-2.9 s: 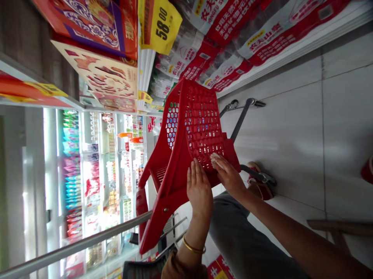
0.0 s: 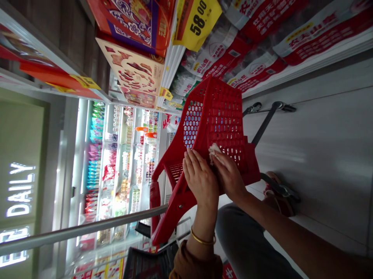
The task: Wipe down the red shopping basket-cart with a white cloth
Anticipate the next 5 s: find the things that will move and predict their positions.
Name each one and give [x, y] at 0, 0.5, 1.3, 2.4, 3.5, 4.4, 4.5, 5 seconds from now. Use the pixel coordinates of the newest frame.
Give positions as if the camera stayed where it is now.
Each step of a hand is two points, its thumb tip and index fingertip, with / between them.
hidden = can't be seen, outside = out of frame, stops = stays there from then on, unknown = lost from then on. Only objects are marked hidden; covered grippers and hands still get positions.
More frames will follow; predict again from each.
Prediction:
white cloth: [214, 150] [200, 136] [220, 147] [218, 140] [233, 139] [253, 146] [255, 147] [236, 140]
left hand: [204, 162]/[195, 149] [200, 156]/[193, 145] [200, 163]/[192, 153] [212, 147]/[201, 135] [221, 156]/[218, 141] [227, 164]/[230, 148] stops
right hand: [216, 165]/[211, 151] [203, 153]/[193, 141] [222, 165]/[216, 153] [218, 156]/[210, 145] [233, 153]/[229, 140] unknown

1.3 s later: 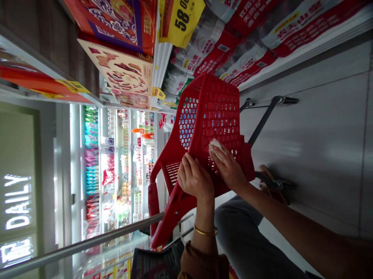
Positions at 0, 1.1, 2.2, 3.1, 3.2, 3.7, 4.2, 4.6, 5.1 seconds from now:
white cloth: [214, 145] [212, 137] [227, 135] [247, 141] [249, 142] [230, 136] [247, 137] [237, 130] [241, 130]
left hand: [195, 162]/[187, 153] [206, 145]/[194, 134] [215, 153]/[212, 138] [223, 161]/[224, 145] [223, 161]/[225, 145] [224, 161]/[225, 145] [223, 161]/[224, 146] [225, 151]/[220, 139] [225, 151]/[220, 141]
right hand: [217, 162]/[210, 151] [213, 153]/[204, 143] [227, 150]/[223, 137] unknown

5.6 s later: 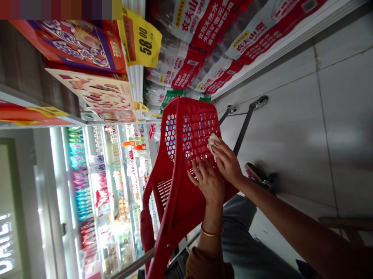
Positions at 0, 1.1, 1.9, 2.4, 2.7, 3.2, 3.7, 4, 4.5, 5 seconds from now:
white cloth: [213, 141] [218, 144] [209, 141] [192, 142] [187, 145] [214, 144] [186, 144] [183, 146] [205, 146] [176, 144]
left hand: [212, 168]/[205, 158] [209, 169]/[204, 158] [206, 169]/[203, 158] [194, 171]/[187, 157] [194, 171]/[188, 157] [193, 172]/[188, 158] [190, 171]/[184, 157] [189, 169]/[180, 157] [188, 169]/[182, 157] [183, 165]/[175, 154]
right hand: [217, 156]/[210, 144] [219, 156]/[213, 146] [212, 153]/[203, 143] [198, 157]/[188, 146] [193, 162]/[179, 153] [219, 157]/[208, 146] [193, 161]/[180, 151] [190, 165]/[176, 157] [211, 159]/[198, 151] [184, 163]/[170, 154]

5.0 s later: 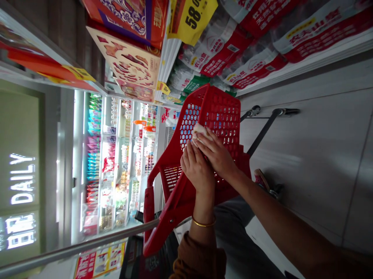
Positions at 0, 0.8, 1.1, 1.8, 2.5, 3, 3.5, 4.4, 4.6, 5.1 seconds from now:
white cloth: [199, 130] [222, 136] [223, 134] [214, 124] [234, 135] [218, 121] [224, 127] [237, 126] [225, 122] [236, 131]
left hand: [200, 153]/[194, 140] [204, 150]/[198, 139] [202, 149]/[194, 136] [205, 134]/[197, 126] [205, 138]/[199, 128] [207, 137]/[199, 127] [213, 138]/[206, 127] [222, 142]/[219, 129] [224, 144]/[221, 130] [217, 148]/[218, 135]
right hand: [202, 151]/[191, 139] [224, 153]/[214, 141] [224, 148]/[216, 135] [215, 142]/[205, 130] [231, 150]/[225, 136] [216, 143]/[209, 128] [221, 145]/[215, 131] [232, 143]/[230, 129] [224, 142]/[219, 128] [236, 145]/[230, 132]

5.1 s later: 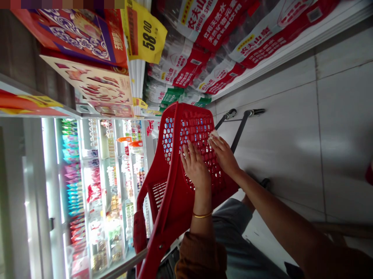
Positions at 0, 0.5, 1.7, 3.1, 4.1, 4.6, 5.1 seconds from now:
red shopping cart: [181, 171] [181, 174] [184, 172] [184, 177] stops
white cloth: [213, 136] [213, 136] [209, 132] [195, 137] [186, 136] [197, 137] [202, 133]
left hand: [198, 156]/[197, 143] [186, 144]/[177, 133] [191, 149]/[187, 142] [189, 157]/[183, 144] [189, 158]/[183, 147] [189, 158]/[183, 147] [186, 152]/[179, 142]
right hand: [216, 149]/[207, 139] [215, 149]/[207, 139] [208, 148]/[202, 137] [196, 156]/[188, 145] [189, 156]/[178, 145] [198, 154]/[188, 144] [202, 150]/[195, 137]

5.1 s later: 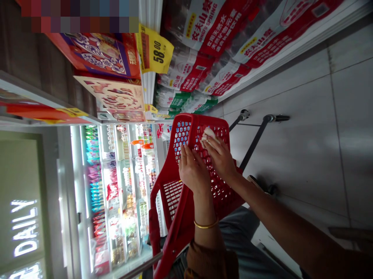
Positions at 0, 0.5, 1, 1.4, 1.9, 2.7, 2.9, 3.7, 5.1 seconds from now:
red shopping cart: [192, 177] [191, 177] [192, 176] [192, 175] [192, 173] [195, 169] [195, 169] [193, 164] [193, 164]
white cloth: [208, 134] [194, 123] [201, 123] [212, 123] [223, 126] [214, 128] [220, 130] [217, 124] [226, 119]
left hand: [193, 152]/[187, 143] [193, 143]/[189, 130] [195, 138]/[190, 132] [195, 138]/[191, 133] [195, 139]/[192, 133] [200, 145]/[197, 138] [199, 147]/[196, 139] [203, 150]/[196, 140] [204, 133]/[201, 127]
right hand: [209, 150]/[201, 139] [195, 142]/[185, 131] [201, 140]/[191, 130] [212, 141]/[203, 129] [223, 140]/[216, 128] [212, 147]/[202, 137] [219, 148]/[211, 138] [215, 144]/[210, 127] [227, 136]/[221, 122]

